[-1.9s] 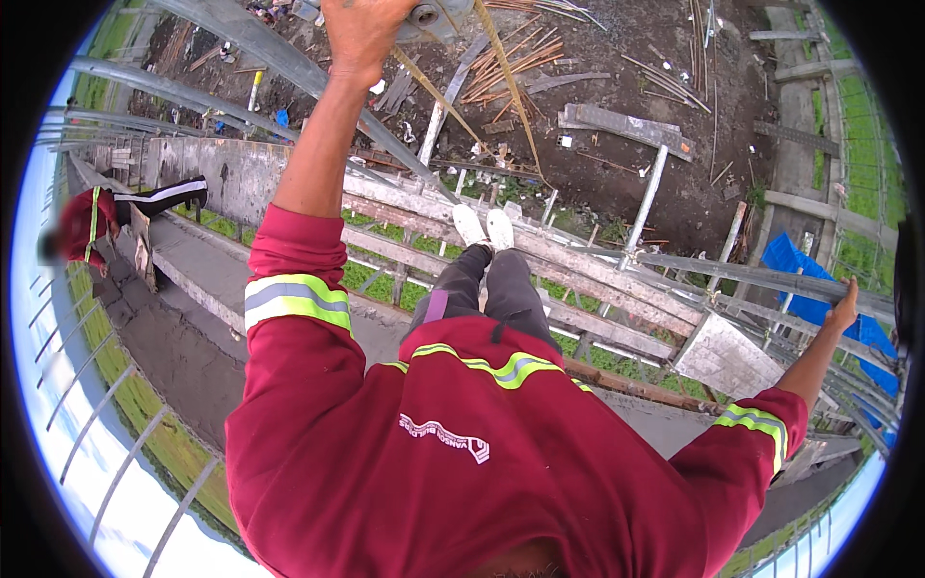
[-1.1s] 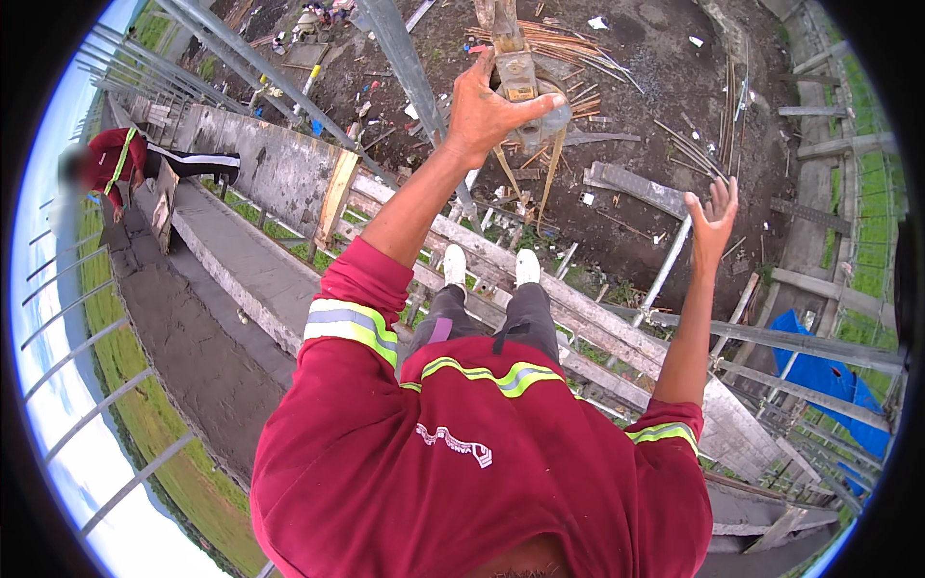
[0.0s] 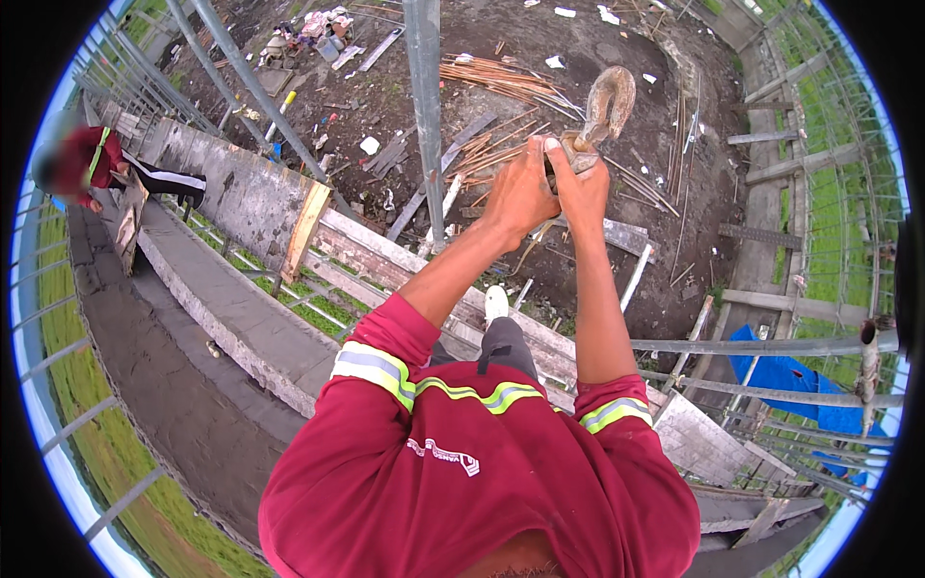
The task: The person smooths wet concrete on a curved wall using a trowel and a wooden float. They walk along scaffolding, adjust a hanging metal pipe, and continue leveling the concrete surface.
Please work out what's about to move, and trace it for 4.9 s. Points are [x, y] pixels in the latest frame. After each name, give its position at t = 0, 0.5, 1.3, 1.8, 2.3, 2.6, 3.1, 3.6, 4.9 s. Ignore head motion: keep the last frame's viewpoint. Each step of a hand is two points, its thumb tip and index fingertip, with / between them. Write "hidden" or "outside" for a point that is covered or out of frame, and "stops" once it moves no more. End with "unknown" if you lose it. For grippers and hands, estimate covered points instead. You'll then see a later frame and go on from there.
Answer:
metal pulley block with hook and rope: [574, 156] [594, 191] hidden hidden outside outside [420, 28] [304, 60] [256, 61]
left hand: [563, 195]/[540, 143] outside outside outside outside [415, 7]/outside [424, 38]/[416, 26] [307, 62]/[304, 46] [253, 72]/[257, 61]
right hand: [552, 148]/[559, 147] [611, 148]/[607, 155] [644, 10]/[655, 20] outside outside outside outside outside outside

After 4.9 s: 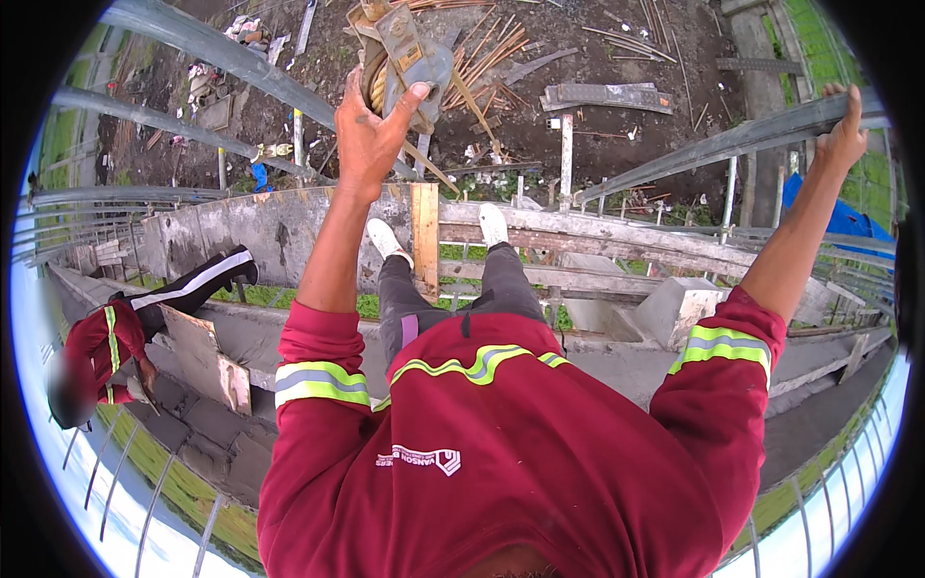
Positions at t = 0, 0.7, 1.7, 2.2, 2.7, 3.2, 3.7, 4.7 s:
metal pulley block with hook and rope: [405, 65] [363, 71] [365, 41] [373, 78] [421, 56] outside outside outside
left hand: [430, 88]/[389, 64] [380, 105]/[347, 70] [387, 87]/[360, 58] [403, 109]/[367, 86] [215, 9]/[162, 24] outside outside [252, 43]/[252, 13]
right hand: [849, 88]/[846, 87] [472, 89]/[479, 97] [330, 65]/[369, 23] [339, 39]/[363, 44] outside/[423, 9] outside unknown

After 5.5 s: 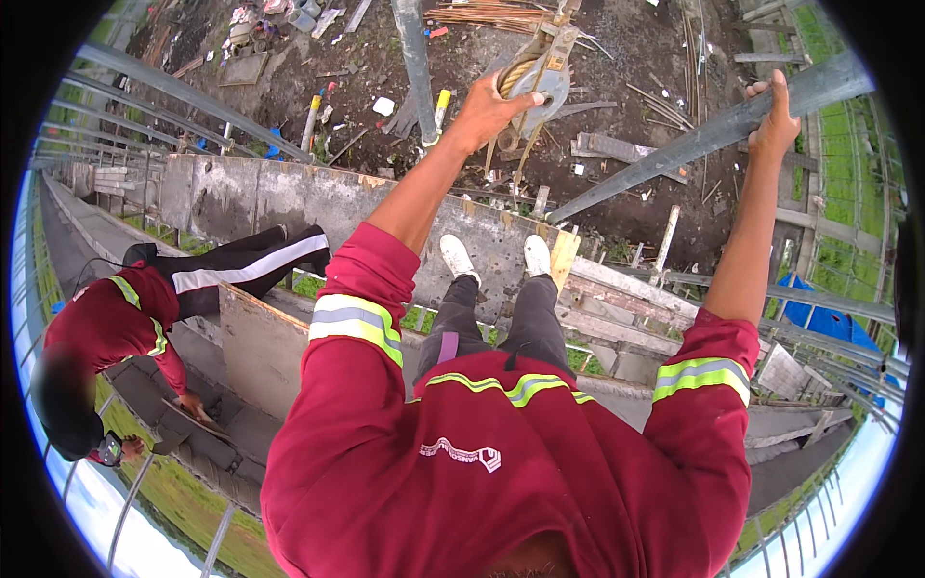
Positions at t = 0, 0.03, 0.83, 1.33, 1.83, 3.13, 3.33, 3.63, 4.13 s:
metal pulley block with hook and rope: [536, 81] [529, 78] [498, 47] [517, 69] [557, 75] outside outside outside outside
left hand: [544, 100]/[528, 77] [537, 98]/[520, 75] [502, 66]/[494, 46] [515, 104]/[509, 73] unknown
right hand: [773, 70]/[771, 74] [773, 71]/[771, 75] [775, 78]/[775, 86] [526, 15]/[523, 27] [602, 19]/[582, 27] outside outside outside outside

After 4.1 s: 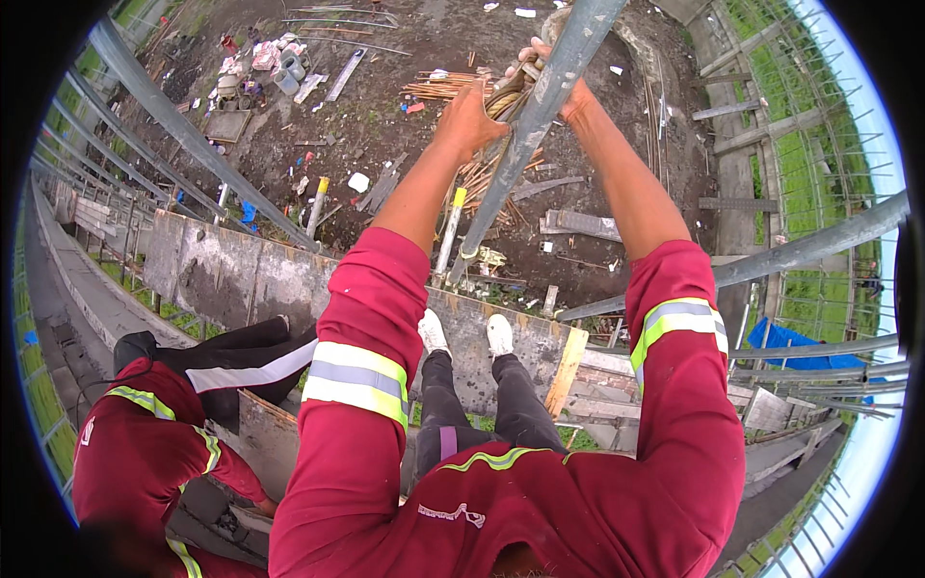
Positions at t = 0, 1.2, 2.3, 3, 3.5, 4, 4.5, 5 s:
metal pulley block with hook and rope: [510, 95] [429, 155] [340, 137] [270, 210] [250, 215] [263, 193] [321, 168] [321, 121]
left hand: [505, 129]/[478, 81] [441, 168]/[418, 142] [358, 142]/[329, 125] [285, 226]/[259, 204] [267, 235]/[243, 215] [277, 220]/[256, 190] [202, 127]/[177, 110] [173, 52]/[165, 49]
right hand: [532, 43]/[523, 56] outside outside outside/[628, 4] [649, 16]/[651, 24] [278, 157]/[313, 109] [322, 120]/[317, 131] [335, 48]/[332, 68]

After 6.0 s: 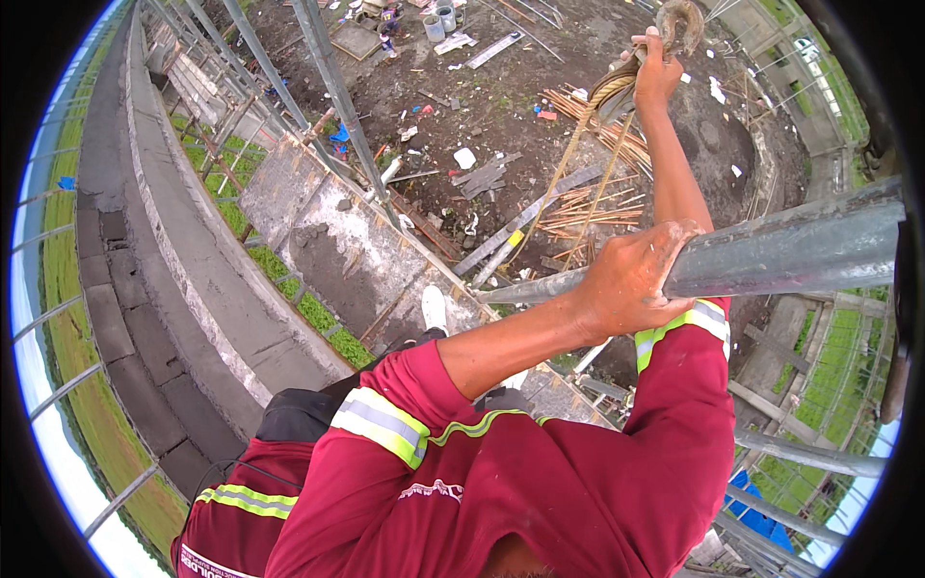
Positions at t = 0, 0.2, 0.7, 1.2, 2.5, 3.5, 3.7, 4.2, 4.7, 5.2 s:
metal pulley block with hook and rope: [624, 81] [578, 38] [500, 96] [489, 82] [635, 180] [617, 218] [616, 202] [609, 208] [510, 199] [452, 135]
left hand: [689, 296]/[693, 230] [700, 311]/[704, 241] [691, 307]/[693, 237] [675, 297]/[677, 228] [723, 327]/[737, 261] [598, 208]/[584, 143] [607, 242]/[611, 164] [626, 223]/[621, 180] [539, 178]/[541, 177] [470, 132]/[476, 118]
right hand: [652, 31]/[634, 40] outside [484, 54]/[476, 66] [437, 22]/[436, 68] [700, 118]/[655, 127] [660, 158]/[630, 162] [653, 165]/[628, 162] [635, 165]/[603, 176] [758, 286]/[708, 205] [763, 250]/[752, 240]

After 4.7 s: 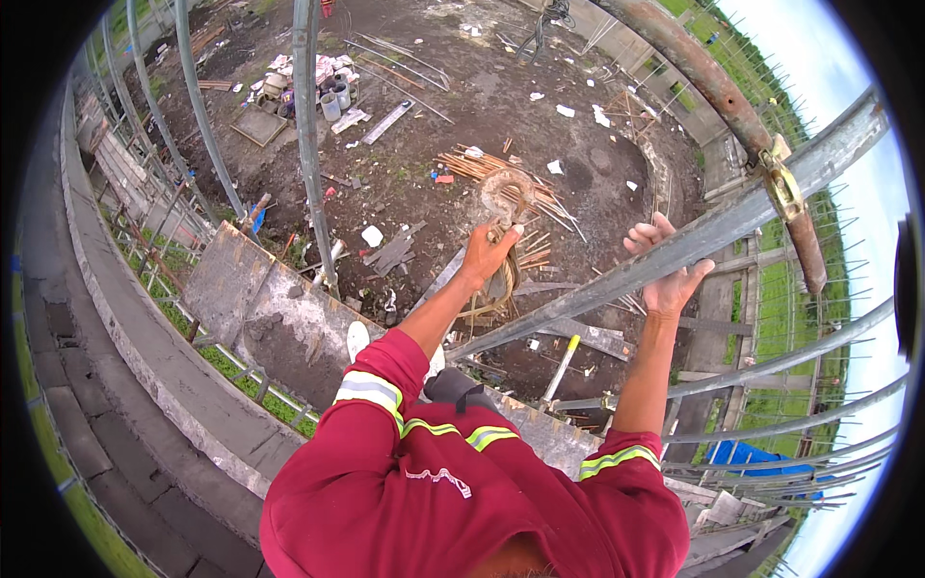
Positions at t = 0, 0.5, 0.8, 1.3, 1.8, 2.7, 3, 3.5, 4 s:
metal pulley block with hook and rope: [496, 253] [447, 205] [462, 197] [482, 194] [467, 184] [483, 157] [491, 144] [496, 118] [495, 127]
left hand: [518, 231]/[515, 230] [465, 201]/[463, 190] [481, 193]/[476, 183] [495, 203]/[484, 190] [490, 166]/[486, 137] [507, 132]/[499, 106] [506, 135]/[497, 109] [508, 130]/[496, 99] [494, 148]/[476, 117]
right hand: [696, 256]/[649, 220] [692, 235]/[682, 232] [690, 236]/[704, 240] [466, 173]/[497, 172] [475, 144]/[505, 131] [532, 69]/[536, 76] [538, 68]/[541, 78] [698, 205]/[710, 216] [701, 220]/[711, 230]

